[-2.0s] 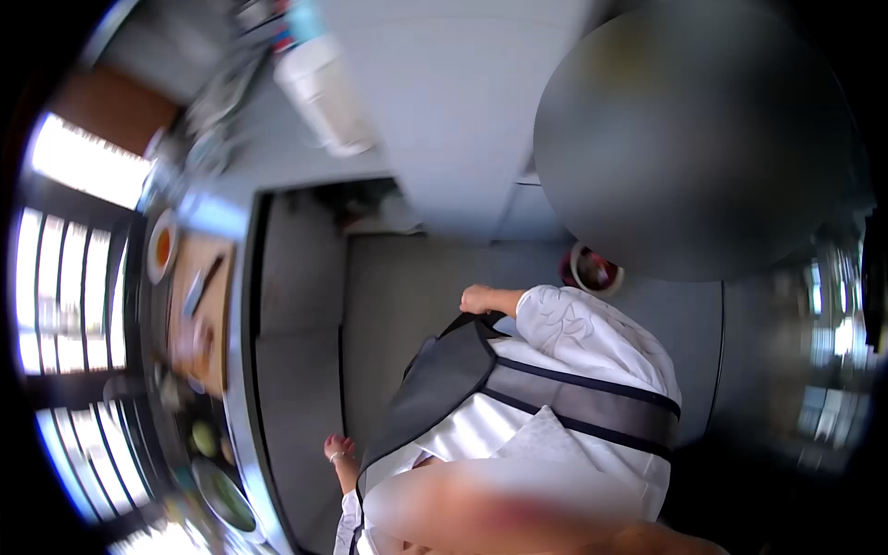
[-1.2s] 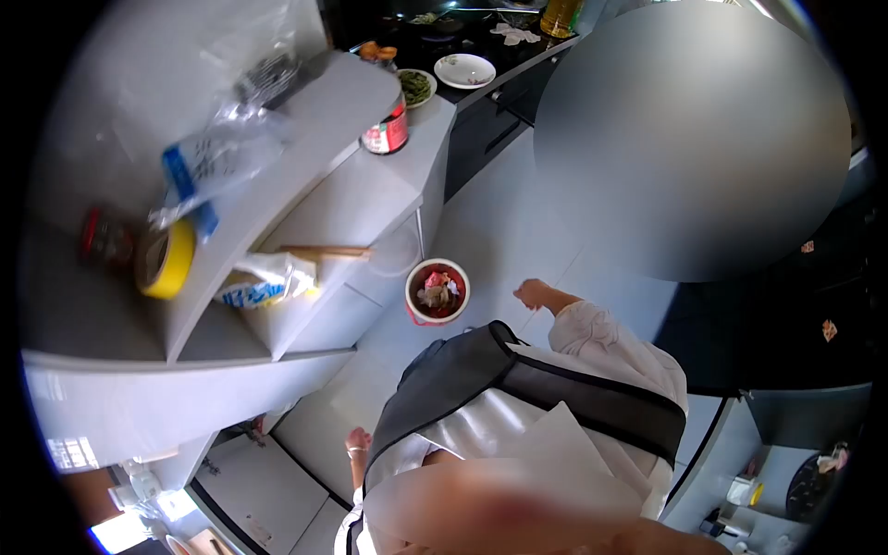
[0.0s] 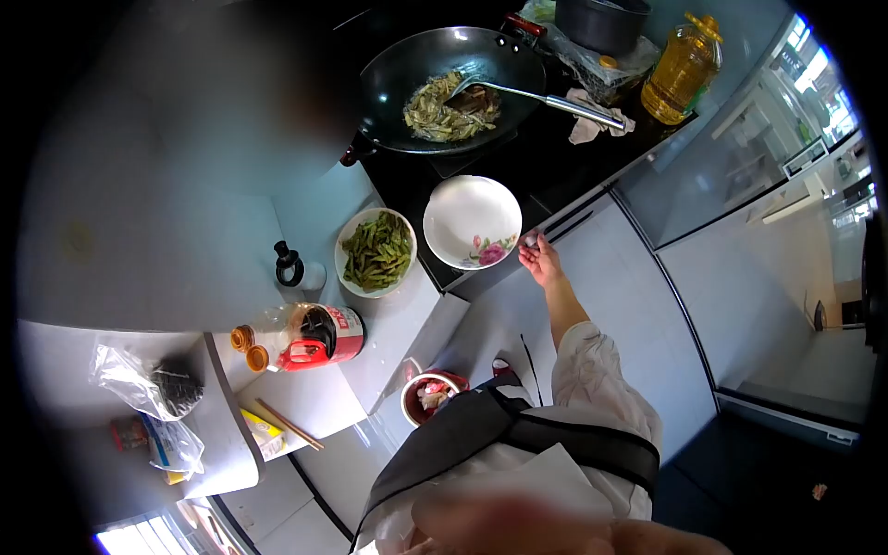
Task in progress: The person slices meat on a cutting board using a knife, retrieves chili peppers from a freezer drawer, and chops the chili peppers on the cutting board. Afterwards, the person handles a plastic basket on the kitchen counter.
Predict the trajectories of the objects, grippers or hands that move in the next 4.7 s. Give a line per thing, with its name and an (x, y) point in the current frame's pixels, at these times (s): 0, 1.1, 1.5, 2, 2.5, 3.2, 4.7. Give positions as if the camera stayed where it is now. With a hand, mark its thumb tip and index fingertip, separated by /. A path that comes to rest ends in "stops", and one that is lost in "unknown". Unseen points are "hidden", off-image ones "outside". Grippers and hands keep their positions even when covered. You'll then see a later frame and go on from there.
kitchen cleaver with dark handle: (232, 503) (232, 503) (232, 503) (232, 503) (254, 497) (247, 494) (272, 491)
piece of raw pink meat: (259, 527) (259, 527) (259, 527) (259, 527) (278, 490) (273, 508) (282, 489)
left hand: (409, 455)/(406, 451) (414, 512)/(411, 509) (396, 536)/(393, 533) outside (289, 488)/(280, 484) (281, 502)/(280, 502) (282, 496)/(275, 494)
right hand: (540, 233)/(531, 237) (455, 402)/(453, 398) (464, 405)/(470, 396) (329, 471)/(330, 469) (268, 473)/(260, 470) (261, 477)/(258, 471) (261, 481)/(261, 480)

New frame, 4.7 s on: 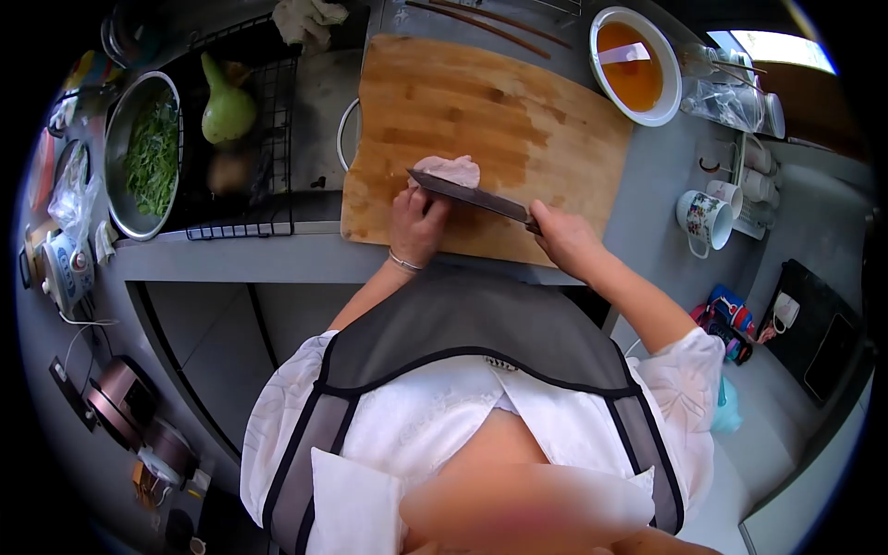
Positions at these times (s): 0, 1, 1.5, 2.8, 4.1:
kitchen cleaver with dark handle: (475, 198) (520, 190) (480, 219) (421, 188) (464, 210)
right hand: (538, 227)/(533, 217) (522, 216)/(522, 188) (519, 246)/(512, 221) (474, 218)/(462, 187) (502, 240)/(492, 210)

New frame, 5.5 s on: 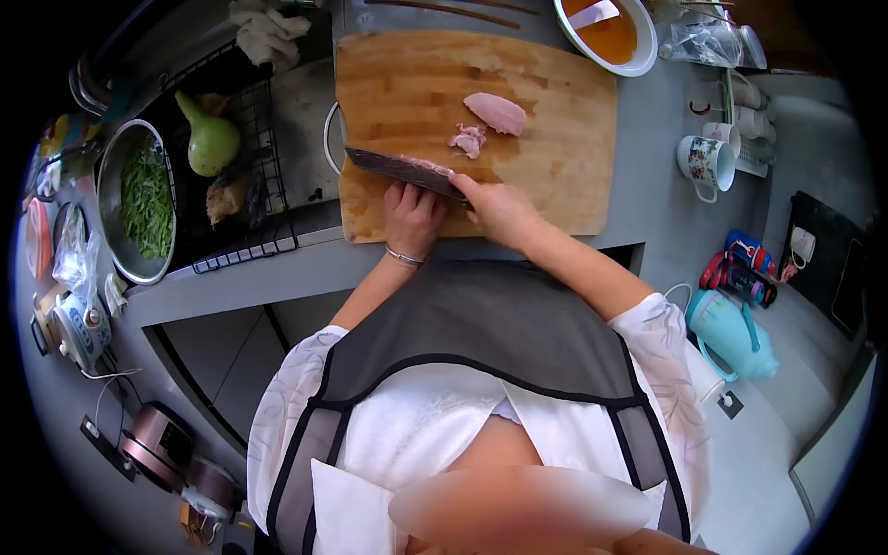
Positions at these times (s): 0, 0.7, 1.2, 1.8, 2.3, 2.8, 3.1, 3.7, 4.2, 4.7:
kitchen cleaver with dark handle: (409, 172) (423, 179) (481, 178) (445, 207) (468, 213) (480, 174) (459, 203) (498, 198) (451, 208) (487, 213)
piece of raw pink meat: (423, 171) (428, 176) (438, 201) (433, 194) (429, 200) (441, 205) (441, 198) (436, 201) (439, 203) (457, 216)
left hand: (439, 195)/(440, 180) (443, 200)/(445, 185) (444, 217)/(450, 204) (444, 219)/(443, 206) (442, 221)/(442, 209) (451, 221)/(450, 213) (453, 215)/(450, 207) (442, 214)/(444, 206) (445, 216)/(448, 207) (463, 221)/(467, 220)
right hand: (479, 212)/(463, 185) (494, 217)/(478, 186) (528, 217)/(514, 192) (504, 241)/(494, 216) (517, 242)/(502, 218) (532, 216)/(521, 193) (517, 234)/(506, 212) (549, 235)/(534, 215) (510, 237)/(499, 217) (538, 244)/(532, 233)

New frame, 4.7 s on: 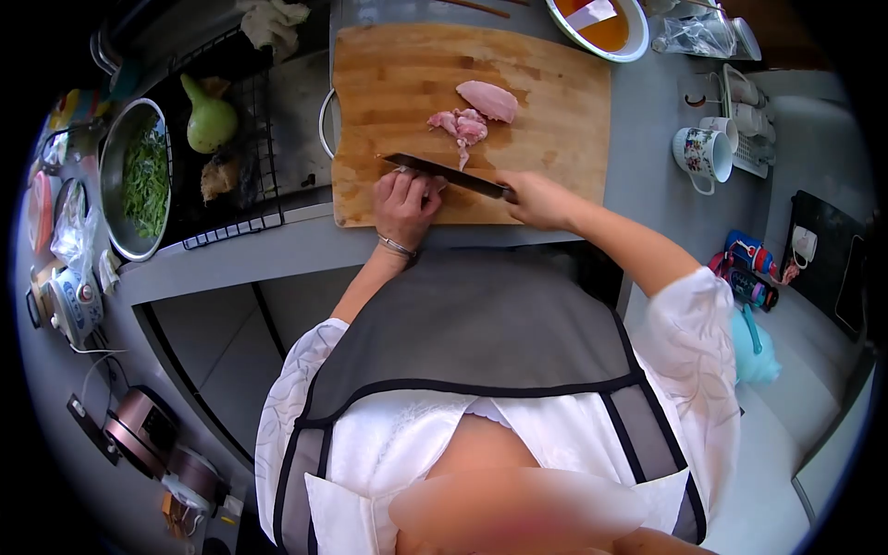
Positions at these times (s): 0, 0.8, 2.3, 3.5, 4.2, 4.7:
kitchen cleaver with dark handle: (451, 175) (440, 134) (389, 156) (453, 172) (398, 163) (366, 159)
piece of raw pink meat: (420, 178) (419, 181) (411, 157) (417, 174) (409, 164) (403, 163)
right hand: (505, 205)/(498, 195) (470, 174)/(464, 166) (449, 189)/(446, 169) (510, 203)/(503, 186) (465, 188)/(456, 171) (426, 182)/(422, 162)

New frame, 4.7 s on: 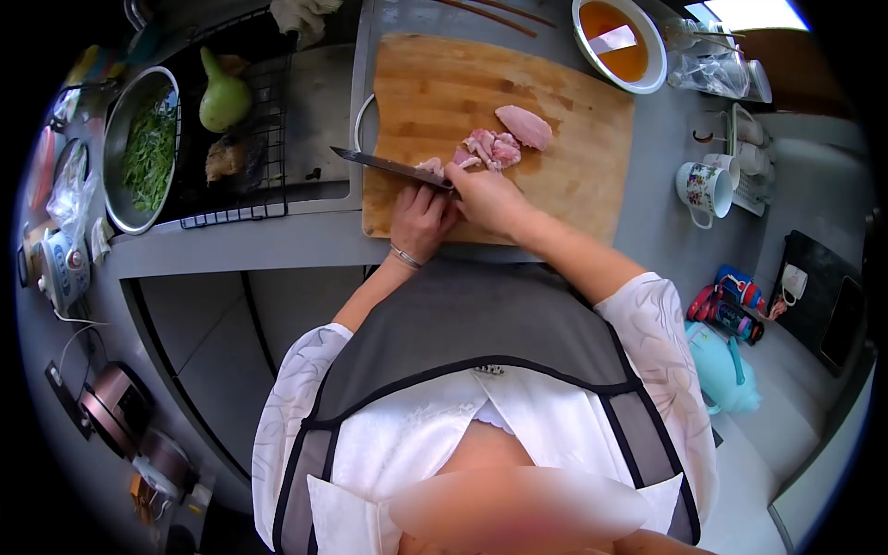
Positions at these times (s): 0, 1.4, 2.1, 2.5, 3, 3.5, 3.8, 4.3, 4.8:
kitchen cleaver with dark handle: (395, 168) (426, 179) (419, 185) (460, 196) (489, 218) (458, 201) (475, 174) (416, 182) (398, 177)
piece of raw pink meat: (433, 178) (448, 196) (441, 191) (439, 201) (452, 203) (446, 199) (448, 206) (443, 203) (437, 199)
left hand: (446, 205)/(446, 191) (451, 219)/(451, 205) (451, 213)/(450, 198) (446, 214)/(448, 199) (451, 217)/(453, 200) (447, 212)/(447, 202) (447, 216)/(449, 209) (444, 216)/(446, 203) (444, 211)/(445, 199)
right hand: (456, 200)/(454, 180) (484, 212)/(483, 196) (483, 212)/(479, 198) (518, 230)/(513, 208) (541, 260)/(534, 237) (509, 237)/(504, 218) (514, 218)/(511, 204) (472, 218)/(465, 197) (454, 209)/(455, 192)

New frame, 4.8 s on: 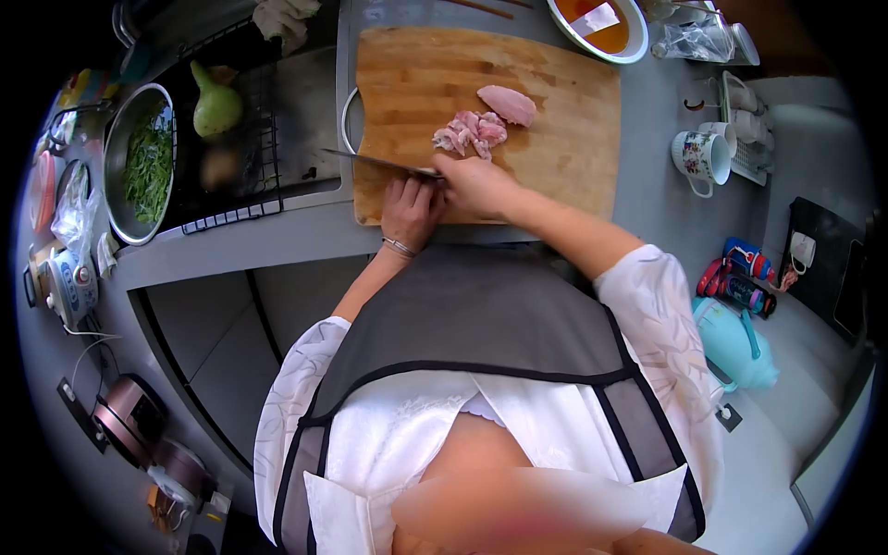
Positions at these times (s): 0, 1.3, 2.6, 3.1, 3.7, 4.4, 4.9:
kitchen cleaver with dark handle: (386, 164) (419, 164) (465, 201) (457, 165) (394, 165) (467, 156) (480, 159)
piece of raw pink meat: (426, 182) (431, 190) (426, 194) (427, 189) (411, 191) (425, 179) (445, 189)
left hand: (434, 193)/(433, 182) (434, 196)/(431, 191) (428, 199)/(431, 189) (428, 201)/(433, 189) (417, 201)/(420, 191) (421, 178)/(420, 164) (445, 205)/(454, 194)
right hand: (443, 191)/(442, 173) (471, 197)/(464, 180) (514, 235)/(507, 219) (511, 203)/(500, 184) (445, 197)/(439, 179) (503, 201)/(504, 187) (521, 201)/(517, 182)

